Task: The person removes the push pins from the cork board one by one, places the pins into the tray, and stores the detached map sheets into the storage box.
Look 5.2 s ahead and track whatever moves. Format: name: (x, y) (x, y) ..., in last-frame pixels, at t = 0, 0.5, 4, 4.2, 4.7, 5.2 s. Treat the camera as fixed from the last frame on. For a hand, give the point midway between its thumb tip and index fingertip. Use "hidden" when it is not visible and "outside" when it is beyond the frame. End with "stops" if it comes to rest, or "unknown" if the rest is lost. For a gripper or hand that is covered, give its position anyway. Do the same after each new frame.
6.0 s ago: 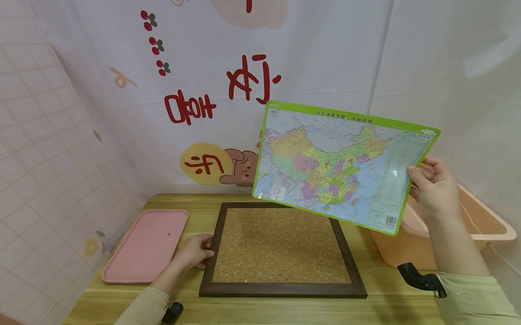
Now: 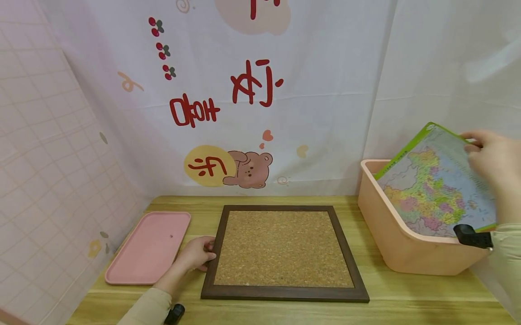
green-bordered map sheet of China: (434, 191) (430, 197) (442, 216) stops
right hand: (472, 139) (461, 149) (457, 183) (454, 183) (440, 182) unknown

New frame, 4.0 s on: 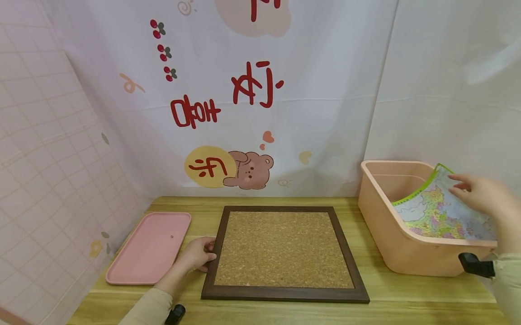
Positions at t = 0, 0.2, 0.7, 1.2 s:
right hand: (457, 184) (454, 183) (440, 183) unknown

